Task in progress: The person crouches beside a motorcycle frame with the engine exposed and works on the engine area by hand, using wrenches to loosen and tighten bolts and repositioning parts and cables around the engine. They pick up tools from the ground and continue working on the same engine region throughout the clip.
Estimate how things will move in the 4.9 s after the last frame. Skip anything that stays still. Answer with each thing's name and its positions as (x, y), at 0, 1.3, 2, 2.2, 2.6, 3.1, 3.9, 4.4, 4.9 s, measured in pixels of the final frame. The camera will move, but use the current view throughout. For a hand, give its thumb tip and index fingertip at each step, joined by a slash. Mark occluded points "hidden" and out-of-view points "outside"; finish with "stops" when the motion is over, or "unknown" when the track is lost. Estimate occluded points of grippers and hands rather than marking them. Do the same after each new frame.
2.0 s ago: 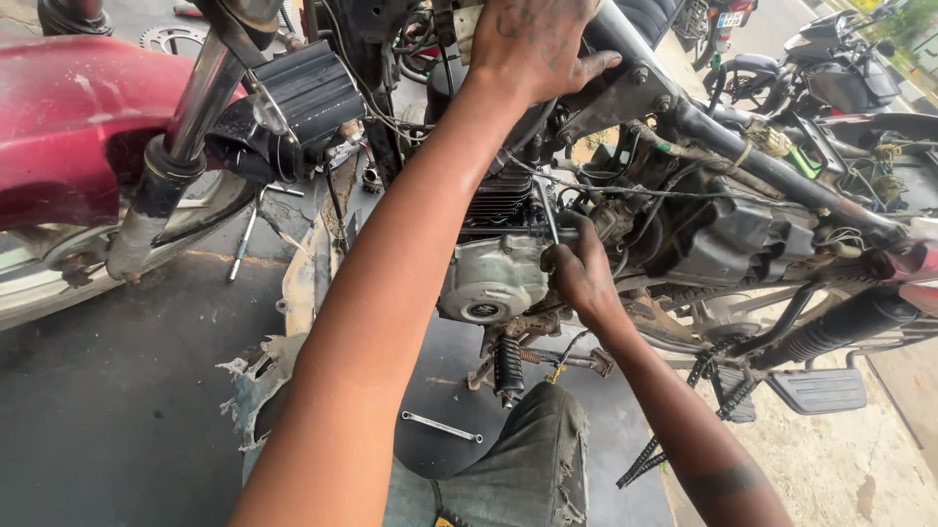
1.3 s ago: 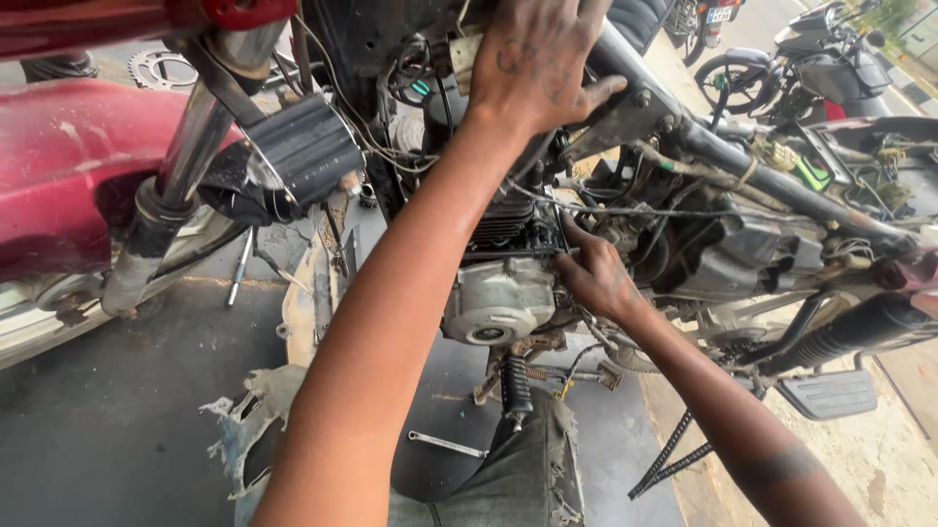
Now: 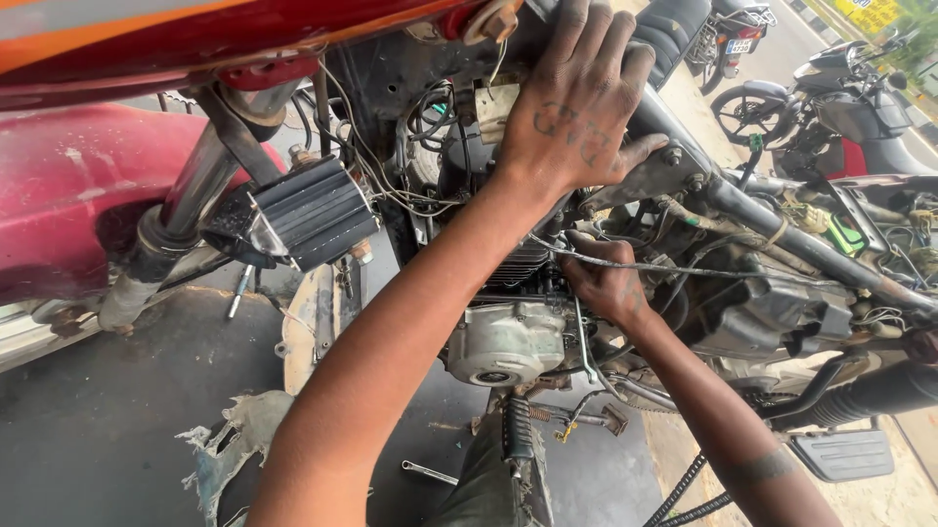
long silver ring wrench: (582, 334) (579, 314) (586, 318) (590, 320) (602, 296) (580, 322) (577, 323) (590, 302) (577, 319)
left hand: (662, 130)/(619, 46) (633, 387)/(624, 375) (660, 382)/(618, 396) (671, 380)/(626, 394) (719, 343)/(673, 359) (641, 396)/(609, 400) (664, 395)/(622, 390) (706, 370)/(652, 368) (654, 400)/(616, 392)
right hand: (566, 257)/(570, 234) (558, 256)/(564, 239) (560, 259)/(565, 242) (560, 263)/(557, 253) (570, 245)/(569, 261) (567, 254)/(567, 237) (563, 262)/(558, 251) (569, 250)/(571, 249) (560, 251)/(562, 254)

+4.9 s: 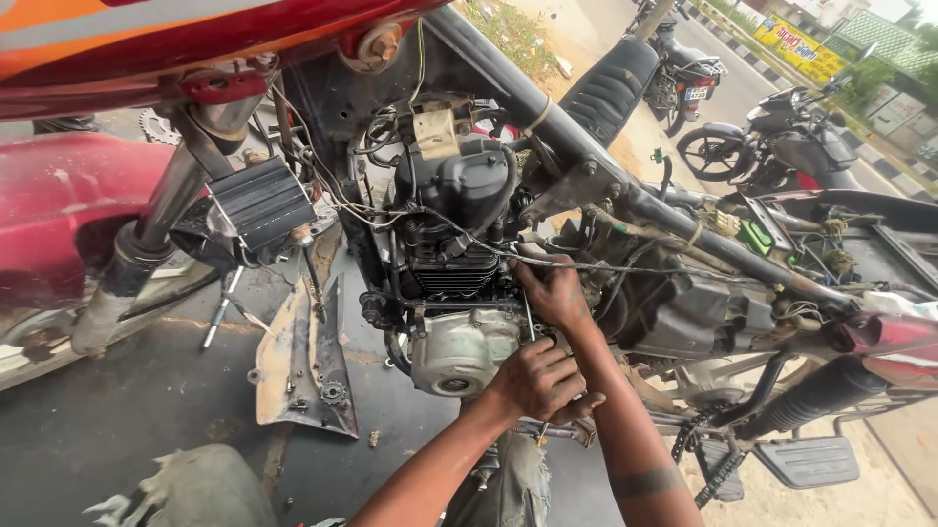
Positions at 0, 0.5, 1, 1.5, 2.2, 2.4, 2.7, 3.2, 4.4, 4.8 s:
left hand: (600, 392)/(565, 387) (617, 373)/(576, 367) (596, 430)/(577, 421) (461, 521)/(446, 517) (435, 513)/(418, 511) (432, 510)/(415, 511) (434, 508)/(418, 508) (433, 510)/(417, 511) (431, 516)/(413, 514) (433, 518)/(413, 517)
right hand: (513, 262)/(516, 265) (512, 260)/(511, 251) (540, 272)/(547, 268) (530, 246)/(533, 234) (530, 239)/(539, 225) (525, 245)/(530, 229) (515, 246)/(519, 234) (515, 255)/(520, 238) (521, 259)/(521, 238) (516, 253)/(521, 243)

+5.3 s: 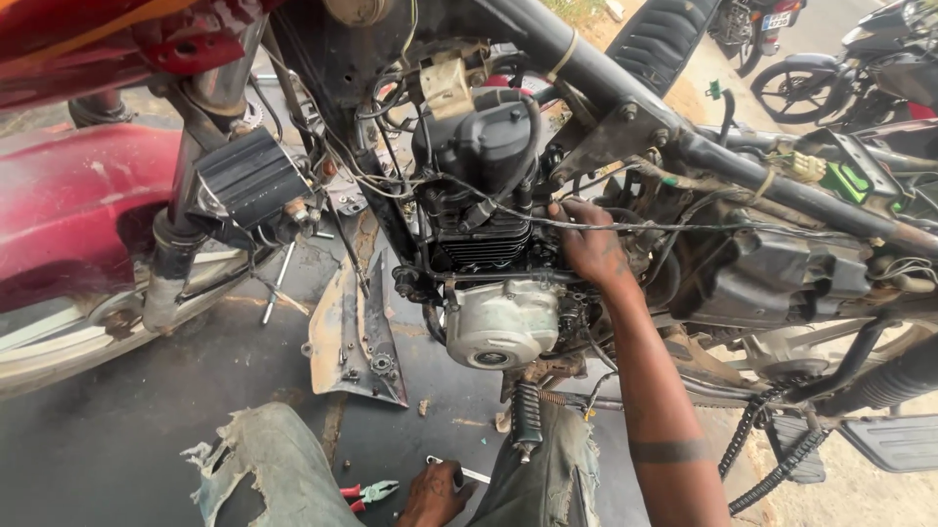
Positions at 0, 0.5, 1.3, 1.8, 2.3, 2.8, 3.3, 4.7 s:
left hand: (473, 488)/(455, 485) (469, 490)/(450, 487) (474, 489)/(456, 486) (477, 486)/(458, 482) (466, 483)/(447, 481) (463, 487)/(447, 477) (467, 480)/(449, 471) (533, 220)/(528, 205)
right hand: (548, 207)/(558, 216) (550, 218)/(549, 205) (556, 193)/(549, 194) (548, 208)/(544, 191) (549, 218)/(544, 191) (553, 211)/(557, 197) (547, 221)/(554, 193) (551, 215)/(550, 192)

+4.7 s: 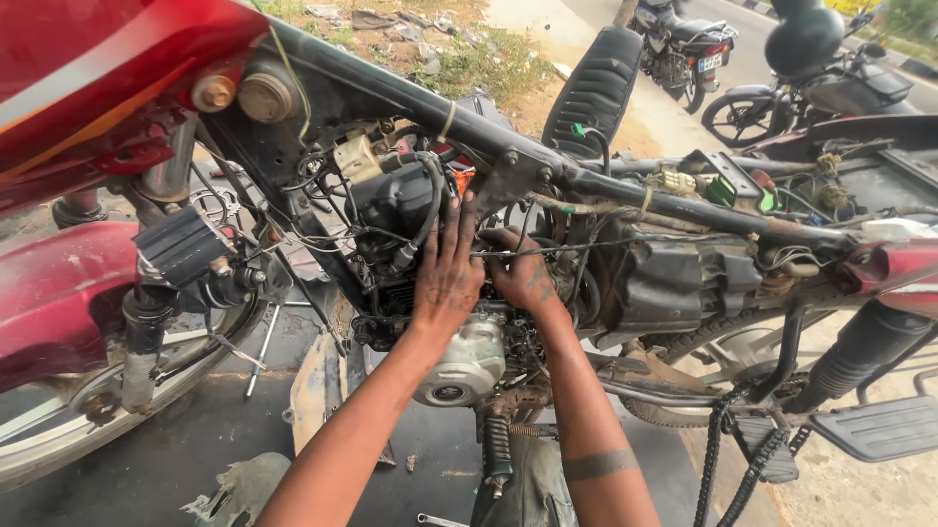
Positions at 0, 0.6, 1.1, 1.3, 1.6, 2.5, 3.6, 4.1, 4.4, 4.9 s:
left hand: (469, 258)/(465, 246) (468, 254)/(465, 256) (474, 253)/(477, 249) (473, 250)/(467, 250) (472, 254)/(471, 249) (479, 275)/(482, 268) (504, 305)/(487, 240) (506, 308)/(483, 236) (504, 307)/(478, 234) (506, 304)/(475, 238)
right hand: (489, 252)/(484, 231) (493, 252)/(483, 230) (485, 247)/(485, 238) (492, 258)/(490, 237) (497, 263)/(502, 244) (500, 263)/(514, 232) (501, 260)/(502, 235) (499, 259)/(503, 231) (499, 260)/(502, 228) (511, 260)/(509, 246)

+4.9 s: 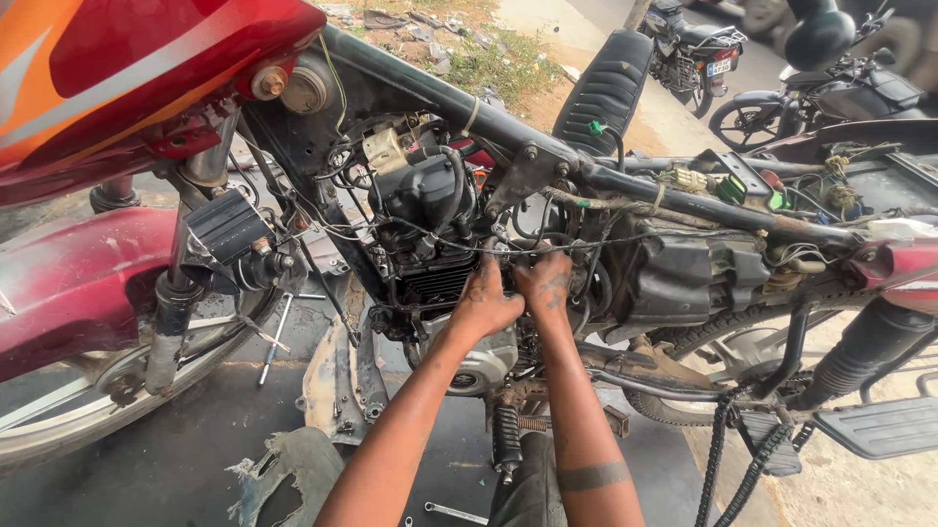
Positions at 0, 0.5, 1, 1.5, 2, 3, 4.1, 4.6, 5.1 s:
small metal nut: hidden hidden hidden hidden (534, 279) (515, 275) (521, 264) hidden hidden
left hand: (518, 297)/(490, 234) (521, 300)/(492, 234) (521, 300)/(493, 233) (529, 299)/(497, 235) (520, 276)/(521, 262) (512, 280)/(511, 271) (512, 265)/(505, 259) (509, 258)/(508, 259) (499, 261)/(500, 261)
right hand: (523, 256)/(521, 242) (506, 256)/(509, 244) (519, 250)/(516, 235) (536, 415)/(532, 410) (550, 288)/(547, 279) (521, 280)/(521, 272) (525, 277)/(527, 265) (511, 464)/(498, 459) outside

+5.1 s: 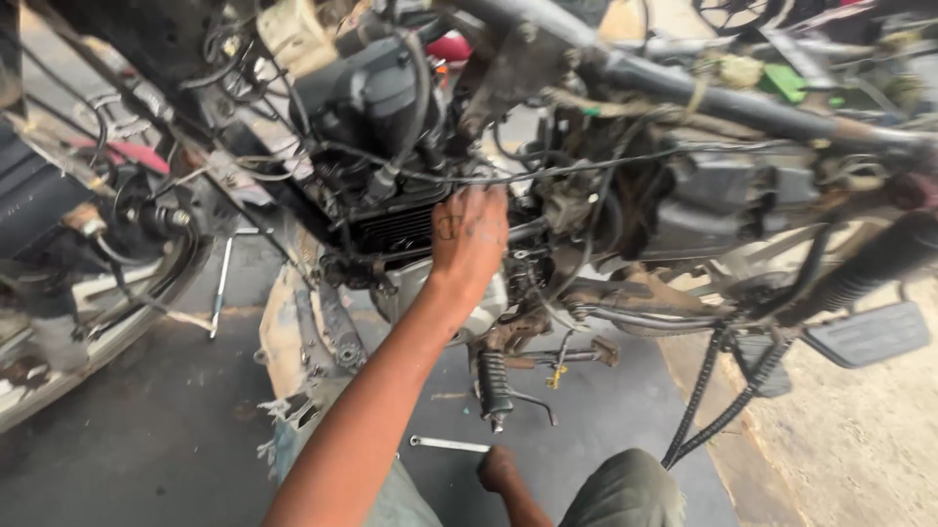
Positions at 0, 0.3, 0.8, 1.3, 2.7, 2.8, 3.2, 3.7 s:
left hand: (495, 203)/(495, 202) (485, 214)/(488, 175) (496, 213)/(495, 182) (501, 214)/(493, 183) (479, 221)/(475, 202) (475, 222)/(468, 201) (490, 215)/(461, 172) (528, 214)/(472, 188)
right hand: (487, 472)/(488, 464) (486, 475)/(490, 474) (491, 459)/(499, 455) (569, 258)/(602, 234) (515, 214)/(539, 190) (514, 212)/(545, 189) (533, 394)/(535, 390) (511, 448)/(510, 447)

